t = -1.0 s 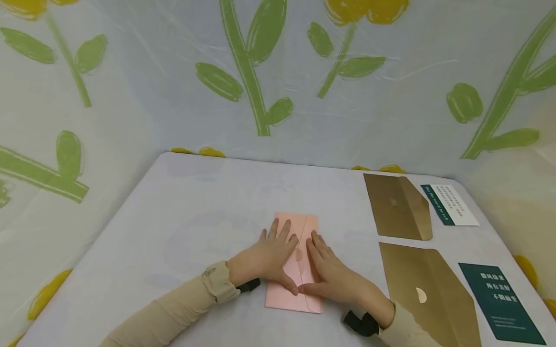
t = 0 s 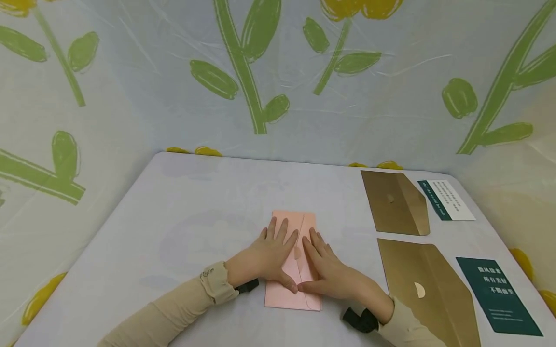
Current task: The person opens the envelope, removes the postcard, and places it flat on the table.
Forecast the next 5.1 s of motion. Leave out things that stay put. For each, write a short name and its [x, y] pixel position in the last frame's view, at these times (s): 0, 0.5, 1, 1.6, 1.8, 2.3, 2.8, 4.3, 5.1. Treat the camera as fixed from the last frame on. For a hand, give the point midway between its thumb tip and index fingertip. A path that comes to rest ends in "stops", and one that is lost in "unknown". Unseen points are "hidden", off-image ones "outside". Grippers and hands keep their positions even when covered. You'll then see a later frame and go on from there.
right hand: [302, 262] [302, 261] [302, 261] [302, 261] [302, 260] [307, 256] [324, 258] [317, 257] [317, 256]

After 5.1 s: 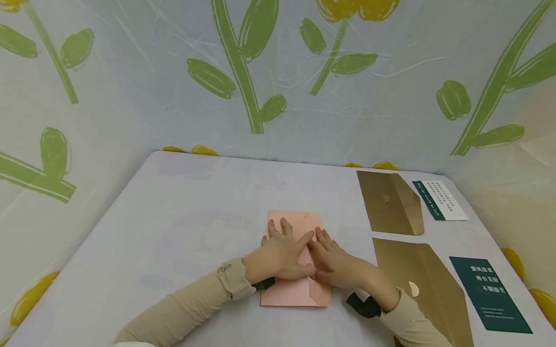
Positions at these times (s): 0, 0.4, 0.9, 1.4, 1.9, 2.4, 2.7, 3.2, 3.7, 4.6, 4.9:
left hand: [316, 249] [314, 251] [314, 253] [312, 257] [312, 260] [311, 261] [312, 261] stops

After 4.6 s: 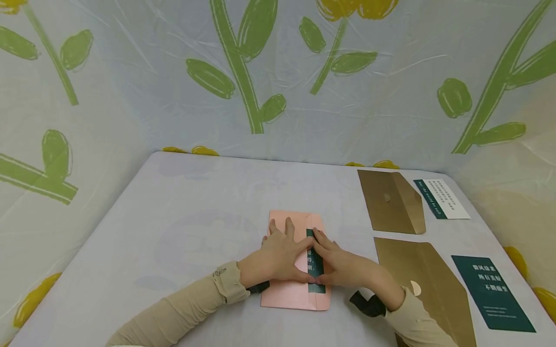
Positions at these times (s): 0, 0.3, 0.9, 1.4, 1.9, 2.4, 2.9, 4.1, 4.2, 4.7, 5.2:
dark green postcard with white text: [314, 260] [315, 261] [316, 261] [317, 262] [319, 261] [319, 262] [323, 263] [324, 263] [324, 262] [328, 264] hidden
right hand: [313, 258] [314, 259] [317, 261] [315, 263] [314, 263] [316, 265] [319, 267] [317, 270] [317, 270] [324, 271] unknown

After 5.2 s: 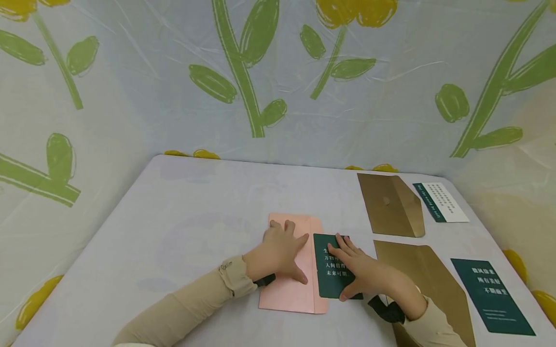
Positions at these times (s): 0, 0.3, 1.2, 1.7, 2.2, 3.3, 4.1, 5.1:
dark green postcard with white text: hidden hidden [337, 269] [343, 271] [348, 273] [351, 272] [350, 267] [347, 249]
left hand: [309, 259] [313, 256] [312, 265] [309, 268] [310, 280] [304, 288] [305, 283] unknown

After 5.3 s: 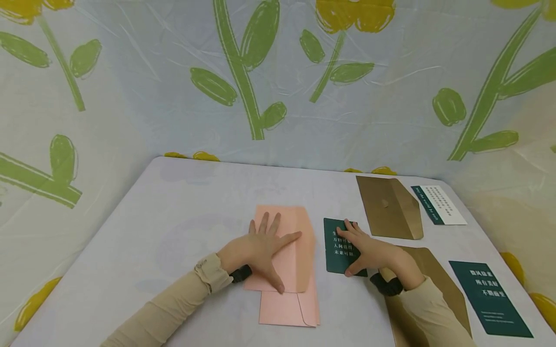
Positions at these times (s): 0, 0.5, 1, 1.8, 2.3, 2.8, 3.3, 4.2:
pink envelope: hidden hidden [260, 227] [227, 208] [222, 202] [223, 202] [211, 196] [174, 195]
dark green postcard with white text: [345, 246] [342, 236] [339, 224] [332, 211] [327, 207] [317, 202] [301, 197] hidden
right hand: [341, 252] [339, 240] [337, 229] [330, 216] [323, 210] [315, 204] [300, 198] unknown

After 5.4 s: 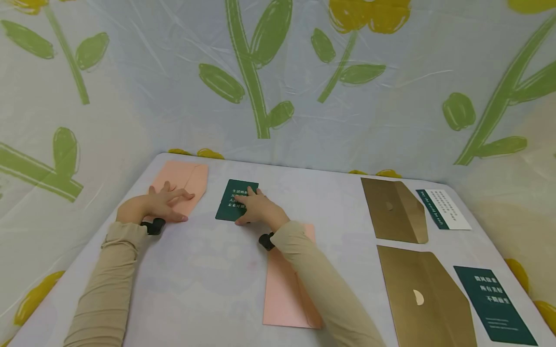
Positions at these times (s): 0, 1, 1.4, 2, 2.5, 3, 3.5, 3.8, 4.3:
dark green postcard with white text: [237, 200] [228, 199] stops
left hand: [189, 210] [189, 205] [189, 205] [200, 195] [238, 196] [270, 214] [289, 251] [298, 270] [300, 264]

